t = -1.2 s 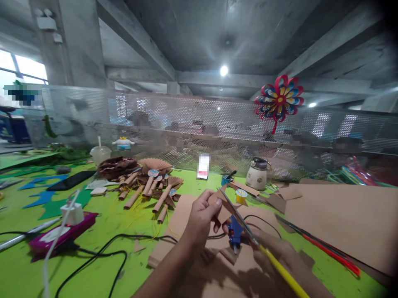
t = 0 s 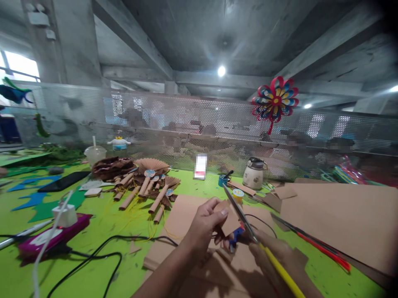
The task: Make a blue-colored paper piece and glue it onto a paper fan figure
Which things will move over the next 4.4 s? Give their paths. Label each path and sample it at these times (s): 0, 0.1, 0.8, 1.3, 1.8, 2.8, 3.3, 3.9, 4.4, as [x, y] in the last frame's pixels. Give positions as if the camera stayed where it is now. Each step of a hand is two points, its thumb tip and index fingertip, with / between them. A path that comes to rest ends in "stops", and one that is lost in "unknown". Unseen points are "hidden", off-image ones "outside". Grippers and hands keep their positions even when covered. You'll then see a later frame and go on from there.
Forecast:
scissors with yellow and red handles: [250, 232] [256, 224] [250, 233] [250, 235] stops
left hand: [229, 208]/[227, 213] [233, 209]/[227, 213] [232, 208]/[224, 207] [238, 209]/[237, 216] [240, 211]/[240, 212] [239, 213]/[239, 216] stops
right hand: [248, 239]/[239, 233] [250, 230]/[245, 230] [246, 242]/[236, 227] [249, 245]/[236, 229] [250, 253]/[235, 235] [246, 253]/[237, 242] [248, 251]/[235, 235] [251, 251]/[237, 237] [251, 253]/[238, 242]

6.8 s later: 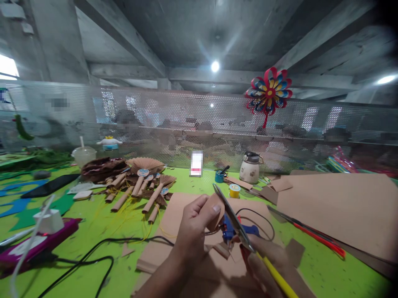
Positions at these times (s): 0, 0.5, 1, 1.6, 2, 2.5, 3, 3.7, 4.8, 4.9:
scissors with yellow and red handles: [244, 238] [251, 224] [249, 227] [247, 231] [247, 230] [247, 230] [247, 231] [246, 233] stops
small brown cardboard piece: [215, 210] [220, 208] [225, 210] [221, 208] [222, 207] [223, 208] [222, 208] [221, 208] [217, 207] [216, 207]
left hand: [220, 205]/[216, 216] [223, 201]/[226, 211] [236, 211]/[231, 219] [229, 206]/[221, 214] [230, 206]/[225, 218] [230, 207]/[226, 216] [230, 207]/[224, 215] [230, 208]/[219, 217] [224, 207]/[216, 215] [224, 206]/[214, 215]
right hand: [248, 251]/[237, 249] [253, 235]/[238, 227] [252, 240]/[236, 227] [250, 245]/[237, 237] [250, 244]/[235, 232] [247, 244]/[234, 229] [253, 244]/[235, 231] [254, 245]/[236, 238] [251, 246]/[237, 246] [251, 246]/[237, 244]

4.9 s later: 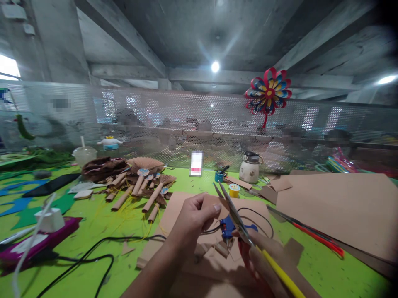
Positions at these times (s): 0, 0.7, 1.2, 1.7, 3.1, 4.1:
scissors with yellow and red handles: [244, 234] [244, 235] [243, 235] [251, 221] [243, 229] [244, 230]
small brown cardboard piece: [215, 206] [212, 204] [208, 201] [220, 206] [223, 203] [224, 203]
left hand: [223, 205]/[213, 214] [219, 203]/[207, 214] [216, 203]/[205, 211] [229, 207]/[221, 208] [230, 208]/[230, 208] [229, 207]/[231, 208]
right hand: [249, 244]/[236, 242] [247, 248]/[236, 245] [246, 246]/[237, 251] [251, 231]/[238, 224] [247, 242]/[231, 226] [250, 237]/[232, 231]

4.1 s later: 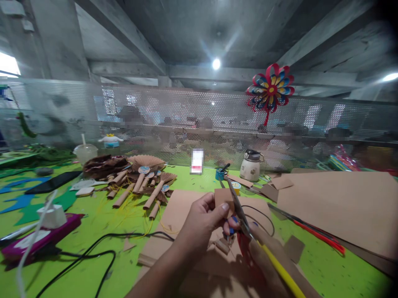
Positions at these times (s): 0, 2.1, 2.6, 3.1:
small brown cardboard piece: [225, 200] [219, 201] [218, 201] [215, 201]
left hand: [230, 204]/[232, 206] [223, 197]/[216, 208] [222, 196]/[216, 207] [219, 195]/[214, 205]
right hand: [251, 234]/[233, 228] [246, 239]/[236, 239] unknown

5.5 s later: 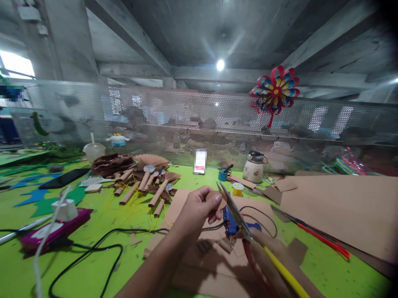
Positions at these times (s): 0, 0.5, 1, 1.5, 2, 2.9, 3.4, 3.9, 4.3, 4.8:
scissors with yellow and red handles: hidden hidden [246, 234] [247, 233] [251, 222] [272, 206] [266, 216] [255, 212] [249, 224] [250, 223]
small brown cardboard piece: [217, 199] [215, 199] [212, 196] [213, 195] [220, 197] [247, 223] [248, 242] [235, 212] [228, 203] [230, 204]
left hand: [226, 195]/[221, 203] [224, 196]/[218, 202] [221, 193]/[213, 198] [217, 191]/[212, 197] [220, 194]/[220, 200] [248, 233]/[259, 227] [255, 238]/[247, 244] [237, 209]/[229, 214] [230, 200]/[225, 205] [231, 201]/[225, 205]

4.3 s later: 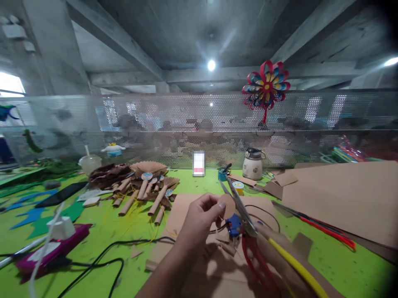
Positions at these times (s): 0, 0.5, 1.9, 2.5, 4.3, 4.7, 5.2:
small brown cardboard piece: [226, 206] [227, 207] [226, 205] [225, 205] [220, 207] stops
left hand: [228, 202]/[224, 208] [228, 204]/[223, 208] [228, 203]/[221, 210] [228, 203]/[220, 211] [220, 203]/[212, 208] stops
right hand: [258, 232]/[240, 235] [260, 228]/[239, 234] [258, 233]/[237, 237] [258, 236]/[239, 237] [254, 242]/[238, 246] [255, 241]/[239, 251] [252, 247]/[241, 254]

